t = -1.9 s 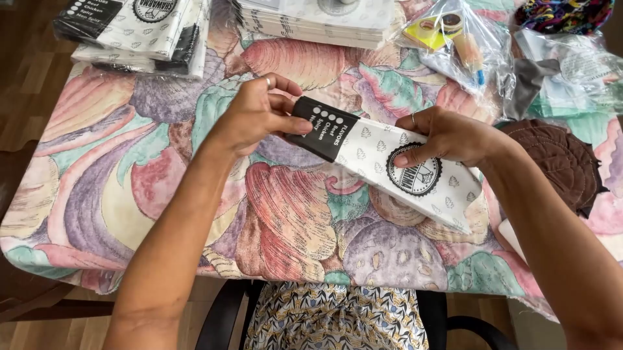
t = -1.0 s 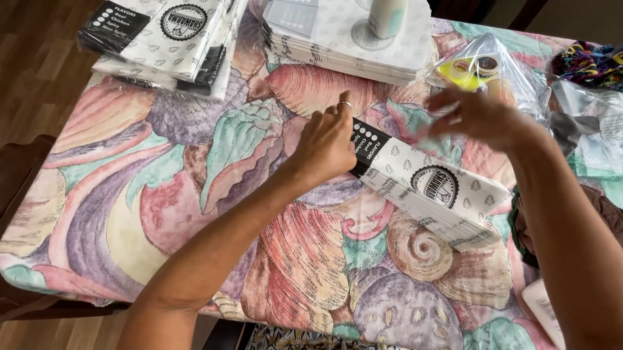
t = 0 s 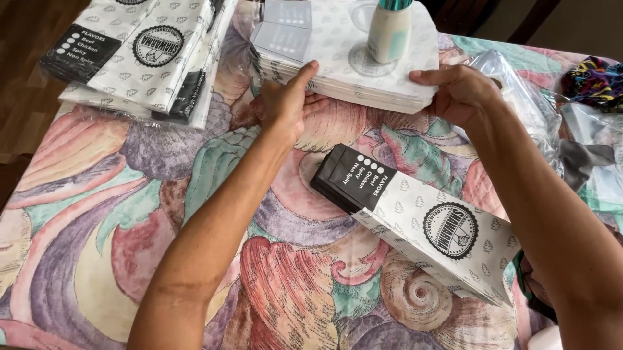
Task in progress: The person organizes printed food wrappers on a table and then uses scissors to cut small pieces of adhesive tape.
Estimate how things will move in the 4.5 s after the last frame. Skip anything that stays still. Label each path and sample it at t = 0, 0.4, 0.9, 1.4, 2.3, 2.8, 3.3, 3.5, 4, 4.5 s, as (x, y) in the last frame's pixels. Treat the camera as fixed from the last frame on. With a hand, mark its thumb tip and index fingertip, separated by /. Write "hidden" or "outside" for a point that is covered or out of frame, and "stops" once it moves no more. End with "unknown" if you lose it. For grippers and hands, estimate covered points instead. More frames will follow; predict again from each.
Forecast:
thick stack of flat white wrapper sheets: (349, 53) (372, 63) (524, 94) (443, 198) (413, 201) (406, 218) stops
bottle with teal cap: (389, 31) (418, 47) (596, 81) (503, 209) (469, 233) stops
narrow plastic pack of folded wrappers: hidden hidden (320, 83) (320, 83) (320, 83) (338, 65) hidden outside outside outside
left hand: (317, 68)/(314, 80) (336, 74)/(323, 84) (467, 80)/(432, 109) (365, 186)/(363, 188) (326, 97)/(343, 14) (341, 94)/(363, 29) (318, 160)/(377, 120) (301, 293)/(314, 305) outside (194, 340)/(166, 306)
right hand: (411, 79)/(406, 75) (439, 103)/(426, 91) (596, 159)/(578, 148) (513, 270)/(524, 252) (492, 285)/(502, 292) unknown

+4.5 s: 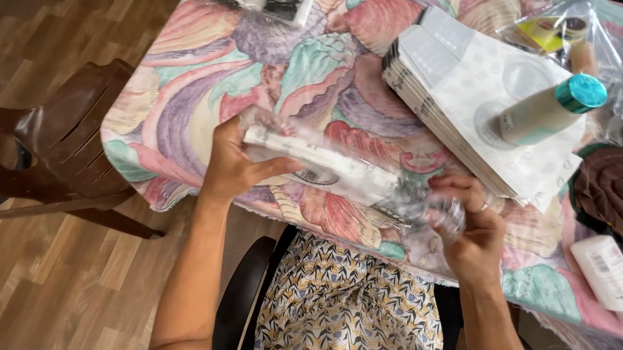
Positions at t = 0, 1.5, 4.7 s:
narrow plastic pack of folded wrappers: (346, 175) (372, 164) (402, 172)
wide plastic pack of folded wrappers: outside outside (194, 69)
left hand: (298, 163)/(279, 134) (284, 131)/(277, 122) unknown
right hand: (423, 214)/(432, 197) (401, 216)/(416, 197) (282, 108)/(292, 111)

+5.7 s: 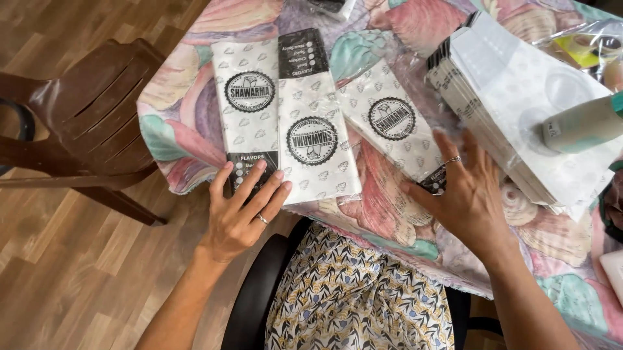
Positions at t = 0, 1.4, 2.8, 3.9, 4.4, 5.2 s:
narrow plastic pack of folded wrappers: (399, 126) (428, 116) stops
wide plastic pack of folded wrappers: (282, 117) (299, 108) (354, 130) (310, 94) (321, 81) (321, 81)
left hand: (274, 190)/(288, 183) (314, 194)/(296, 169) (403, 141)/(404, 94) (252, 191)/(241, 140) (216, 45)/(226, 38) (414, 119)/(435, 80)
right hand: (404, 186)/(435, 131) (375, 171)/(378, 158) (613, 205)/outside (349, 204)/(326, 194) (361, 185)/(396, 134) outside

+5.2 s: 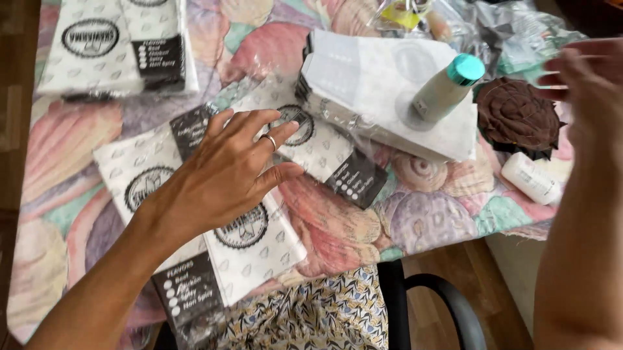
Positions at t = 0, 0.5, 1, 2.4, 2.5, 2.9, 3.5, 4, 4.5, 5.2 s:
clear plastic bag of craft supplies: (417, 17) (420, 15) (425, 29) (408, 13) stops
small roll of clear tape: hidden hidden hidden (531, 34) (537, 49) (471, 156) (488, 235) (479, 271) (433, 229) (355, 201)
left hand: (298, 172)/(295, 125) (397, 9)/(375, 12) (382, 24)/(392, 17) (536, 19)/(535, 1) (554, 51)/(549, 41) (470, 162)/(490, 134) (481, 240)/(501, 221) (473, 279)/(503, 269) (425, 233)/(442, 221) (357, 202)/(343, 202)
right hand: (555, 58)/(553, 58) outside (436, 29)/(432, 36) (528, 48)/(538, 39) (524, 71)/(539, 57) (482, 171)/(502, 156) (499, 265)/(518, 242) (474, 284)/(484, 263) (434, 241)/(444, 221) (350, 213)/(360, 197)

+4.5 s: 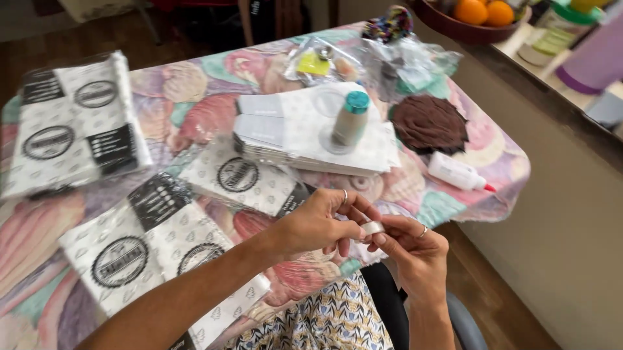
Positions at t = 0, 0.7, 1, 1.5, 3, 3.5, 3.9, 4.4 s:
small roll of clear tape: (371, 229) (303, 222) (308, 233) (380, 228) outside outside outside outside
left hand: (362, 234)/(375, 221) (302, 222)/(290, 225) (312, 231)/(304, 233) (376, 225)/(380, 224) outside outside outside outside
right hand: (376, 240)/(380, 221) (304, 234)/(309, 218) (308, 242)/(313, 225) (385, 236)/(395, 221) outside outside unknown

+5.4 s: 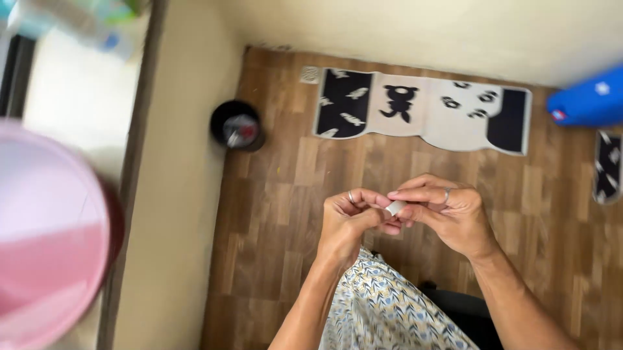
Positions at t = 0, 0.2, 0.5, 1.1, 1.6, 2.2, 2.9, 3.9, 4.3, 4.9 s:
small roll of clear tape: (395, 207) (480, 174) (617, 133) outside outside outside outside outside outside outside
scissors with light blue handles: hidden hidden hidden hidden hidden outside outside outside (453, 343) outside
left hand: (392, 216)/(392, 206) (469, 183)/(467, 177) (616, 134)/(610, 129) outside outside outside outside outside outside outside
right hand: (399, 215)/(395, 198) (488, 183)/(489, 153) (621, 138)/outside outside outside outside outside outside (493, 329)/(462, 320) outside

